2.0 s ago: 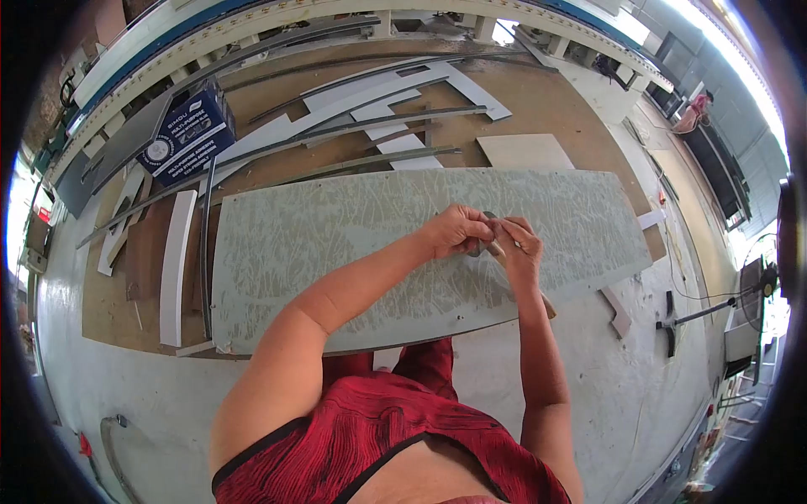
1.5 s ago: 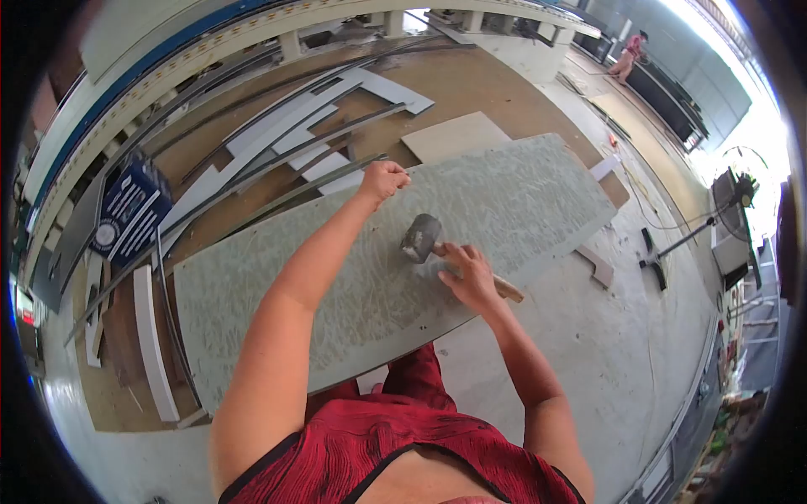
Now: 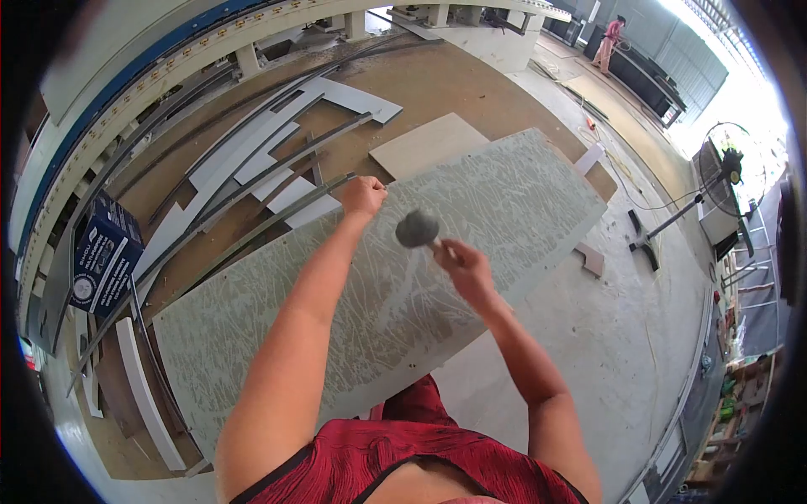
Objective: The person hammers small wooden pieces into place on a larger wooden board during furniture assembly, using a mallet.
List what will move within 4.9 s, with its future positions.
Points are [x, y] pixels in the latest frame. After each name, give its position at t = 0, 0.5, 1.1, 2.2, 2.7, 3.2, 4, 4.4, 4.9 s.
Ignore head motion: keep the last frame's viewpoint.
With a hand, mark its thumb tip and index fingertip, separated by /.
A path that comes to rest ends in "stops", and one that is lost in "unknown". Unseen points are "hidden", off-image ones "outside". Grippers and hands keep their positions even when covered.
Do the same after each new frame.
rubber mallet with wooden handle: [429, 238] [403, 184] [406, 184] [410, 183] [414, 191] [430, 224] [440, 229] stops
small dowel pin: hidden hidden hidden hidden hidden hidden hidden [460, 327] [399, 341]
left hand: [383, 192]/[380, 191] [382, 193]/[380, 192] [381, 192]/[380, 190] [381, 193]/[379, 191] [377, 188]/[375, 184] [334, 204]/[348, 210] [410, 299]/[429, 301] [443, 331]/[453, 329] [383, 346]/[384, 346]
right hand: [438, 256]/[440, 245] [412, 192]/[417, 185] [415, 193]/[420, 186] [415, 195]/[420, 186] [422, 201]/[426, 193] [438, 242]/[437, 224] [430, 341]/[426, 333] [466, 320]/[464, 322] [470, 331]/[468, 321]

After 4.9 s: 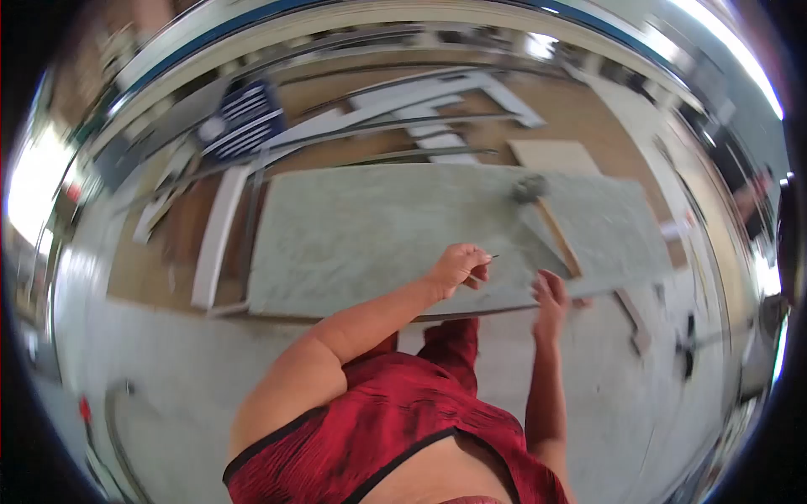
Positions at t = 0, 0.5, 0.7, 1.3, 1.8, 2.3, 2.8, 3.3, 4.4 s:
rubber mallet with wooden handle: [546, 212] [546, 212] [546, 212] [546, 212] [546, 212] [546, 212] [546, 212] [412, 211] [536, 295]
long grey-green patterned board: [448, 234] [448, 234] [437, 232] [446, 233] [431, 248] [387, 253] [378, 253] [412, 249] [412, 249]
small dowel pin: [493, 257] hidden hidden hidden hidden hidden hidden hidden [415, 292]
left hand: [480, 254]/[479, 258] [266, 225]/[264, 227] [266, 221]/[265, 223] [257, 209]/[260, 211] [213, 215]/[215, 220] [170, 235]/[171, 233] [168, 234]/[167, 237] [209, 230]/[209, 232] [416, 295]/[414, 289]
right hand: [543, 281]/[543, 274] [556, 298]/[552, 306] [553, 294]/[550, 301] [552, 290]/[551, 292] [499, 299]/[501, 302] [410, 315]/[410, 319] [399, 326]/[406, 337] [401, 238]/[413, 217] [520, 311]/[523, 302]

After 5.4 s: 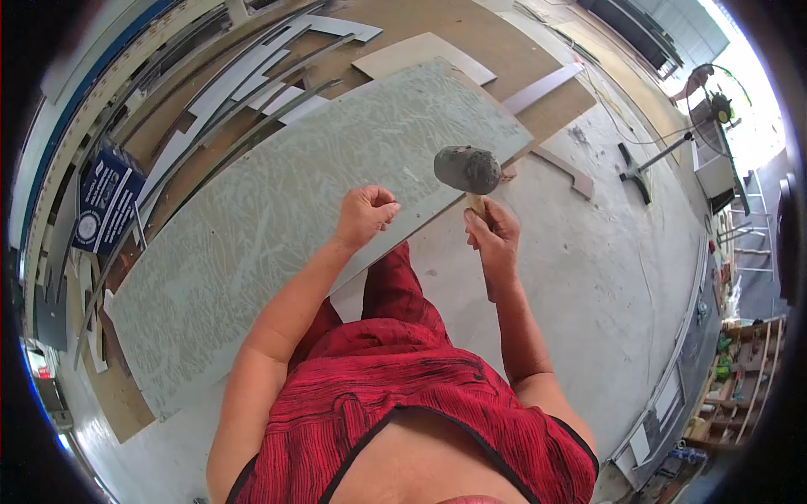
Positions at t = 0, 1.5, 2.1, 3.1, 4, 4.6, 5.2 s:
rubber mallet with wooden handle: [475, 198] [452, 215] [444, 216] [438, 196] [334, 234] [339, 242] [341, 242]
small dowel pin: [397, 208] [419, 212] [414, 215] hidden [421, 215] stops
left hand: [396, 206]/[393, 206] [418, 218]/[418, 213] [415, 218]/[415, 213] [319, 216]/[313, 207] [155, 216]/[154, 218] [161, 207]/[158, 209] [176, 214]/[166, 208]
right hand: [469, 215]/[469, 200] [457, 235]/[459, 226] [452, 239]/[458, 230] [431, 226]/[432, 211] [306, 248]/[301, 228] stops

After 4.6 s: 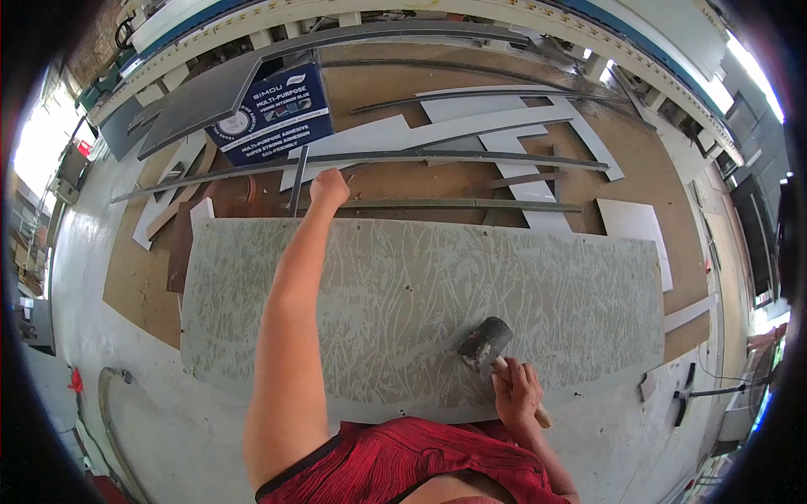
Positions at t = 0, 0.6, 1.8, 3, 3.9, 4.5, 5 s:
rubber mallet with wooden handle: [498, 363] [497, 362] [486, 362] [497, 345] stops
small dowel pin: hidden hidden hidden [452, 267] [470, 316] hidden hidden
left hand: [341, 185]/[334, 182] [352, 204]/[341, 185] [348, 192]/[341, 184] [432, 276]/[439, 268] [454, 313]/[464, 314] [445, 334]/[459, 334] [444, 356]/[453, 359]
right hand: [497, 377]/[508, 360] [498, 378]/[508, 360] [499, 378]/[511, 362] [520, 350]/[526, 329] [477, 325]/[480, 322] [472, 348]/[470, 344] [470, 366]/[472, 360]

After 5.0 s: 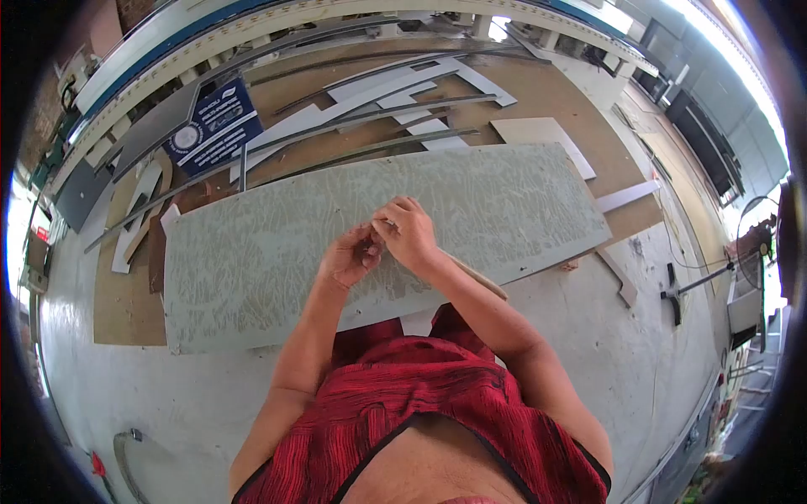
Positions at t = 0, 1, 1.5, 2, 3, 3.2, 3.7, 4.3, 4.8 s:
rubber mallet with wooden handle: [464, 268] [464, 268] [464, 268] [428, 246] [532, 173] [535, 166] [525, 153] [514, 145] [503, 143]
small dowel pin: hidden [360, 230] [356, 230] [363, 217] [475, 148] stops
left hand: [362, 226]/[371, 229] [353, 233]/[357, 232] [352, 230]/[352, 234] [360, 220]/[363, 218] [475, 149]/[469, 150] [481, 146]/[476, 147] [480, 146]/[476, 145] [478, 150]/[475, 147] [478, 153]/[475, 150]
right hand: [381, 223]/[380, 217] [537, 402]/[579, 353] [587, 383]/[625, 331] [441, 269]/[439, 241] [531, 180]/[530, 176] [535, 172]/[533, 170] [524, 159]/[523, 157] [514, 151]/[513, 149] [505, 151]/[504, 149]

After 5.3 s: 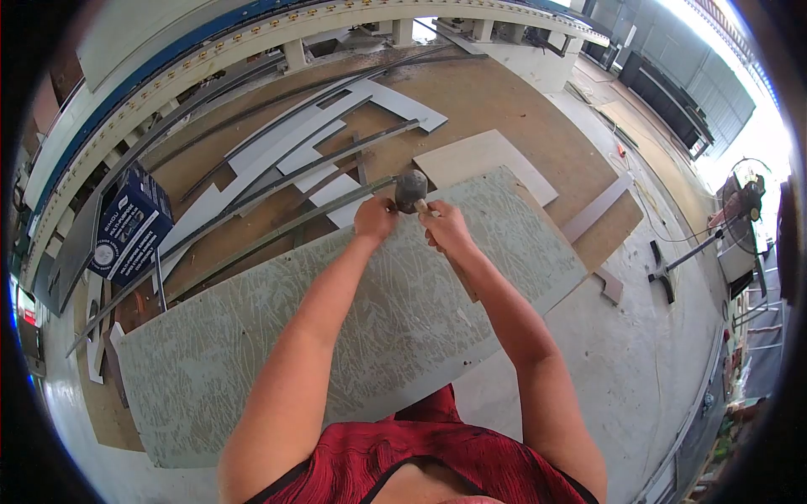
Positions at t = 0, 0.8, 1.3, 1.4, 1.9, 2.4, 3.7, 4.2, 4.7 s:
rubber mallet with wooden handle: [420, 205] [420, 205] [442, 256] [443, 269] [453, 280] [453, 280] [453, 281] [480, 244] [536, 242]
small dowel pin: hidden hidden hidden hidden [446, 278] [465, 308] [432, 264] [451, 180] [485, 175]
left hand: [398, 214]/[394, 209] [393, 213]/[391, 210] [365, 214]/[368, 217] [364, 221]/[368, 222] [436, 279]/[445, 278] [458, 302]/[472, 307] [432, 267]/[431, 267] [453, 181]/[450, 183] [484, 173]/[478, 172]
right hand: [422, 216]/[423, 213] [421, 218]/[425, 213] [453, 265]/[450, 253] [456, 276]/[451, 265] [457, 290]/[454, 281] [466, 312]/[464, 311] [460, 299]/[466, 281] [493, 268]/[497, 255] [538, 253]/[532, 259]

